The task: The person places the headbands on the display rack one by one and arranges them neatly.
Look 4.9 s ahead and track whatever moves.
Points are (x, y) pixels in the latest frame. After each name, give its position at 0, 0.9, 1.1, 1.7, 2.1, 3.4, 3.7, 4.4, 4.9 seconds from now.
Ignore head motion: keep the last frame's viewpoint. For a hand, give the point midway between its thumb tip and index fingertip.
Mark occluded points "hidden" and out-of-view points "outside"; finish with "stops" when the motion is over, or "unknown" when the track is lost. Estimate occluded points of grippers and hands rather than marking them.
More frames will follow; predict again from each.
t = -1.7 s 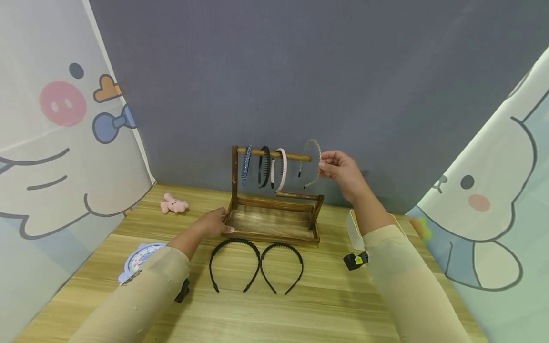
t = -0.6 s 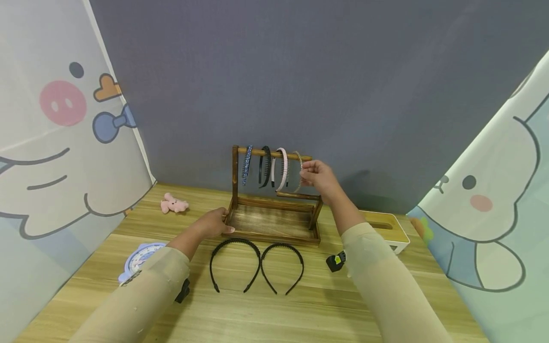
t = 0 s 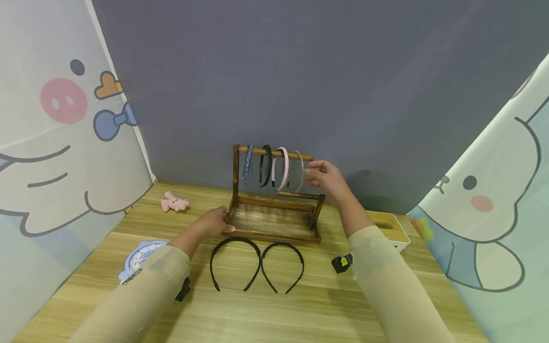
black toothed headband: (283, 265) (283, 265) (283, 265) (283, 265) (283, 266) (301, 257) (301, 242) (305, 200) (302, 185)
right hand: (308, 167) (319, 210) (312, 230) (301, 261) (298, 265) (315, 253) (317, 245) (316, 220) (310, 205)

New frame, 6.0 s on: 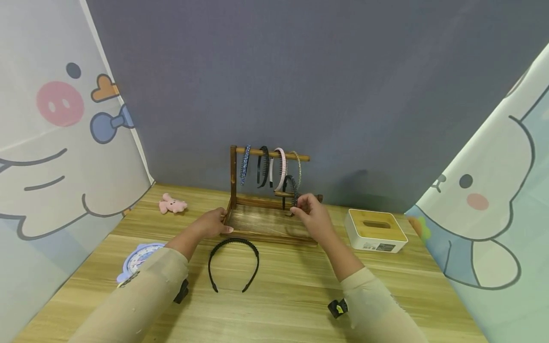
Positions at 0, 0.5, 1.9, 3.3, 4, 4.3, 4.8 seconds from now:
black toothed headband: (290, 194) (287, 202) (285, 206) stops
larger black toothed headband: (233, 262) (233, 262) (233, 262) (233, 263) (244, 272) (256, 283) (270, 288)
right hand: (293, 209) (289, 214) (298, 212) (253, 252) (260, 259) (263, 263) (280, 267)

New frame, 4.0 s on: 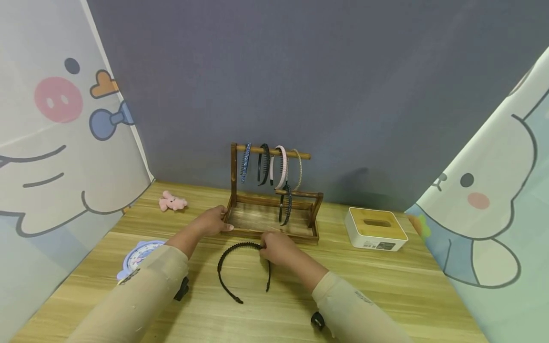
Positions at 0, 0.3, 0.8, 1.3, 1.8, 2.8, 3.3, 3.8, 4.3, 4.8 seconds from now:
larger black toothed headband: (244, 270) (256, 281) (270, 286) (289, 278) (311, 258) (333, 188) (322, 184) (310, 198) (305, 205) (305, 206)
right hand: (260, 257) (263, 261) (280, 265) (303, 261) (331, 258) (348, 208) (330, 200) (316, 210) (310, 216) (310, 216)

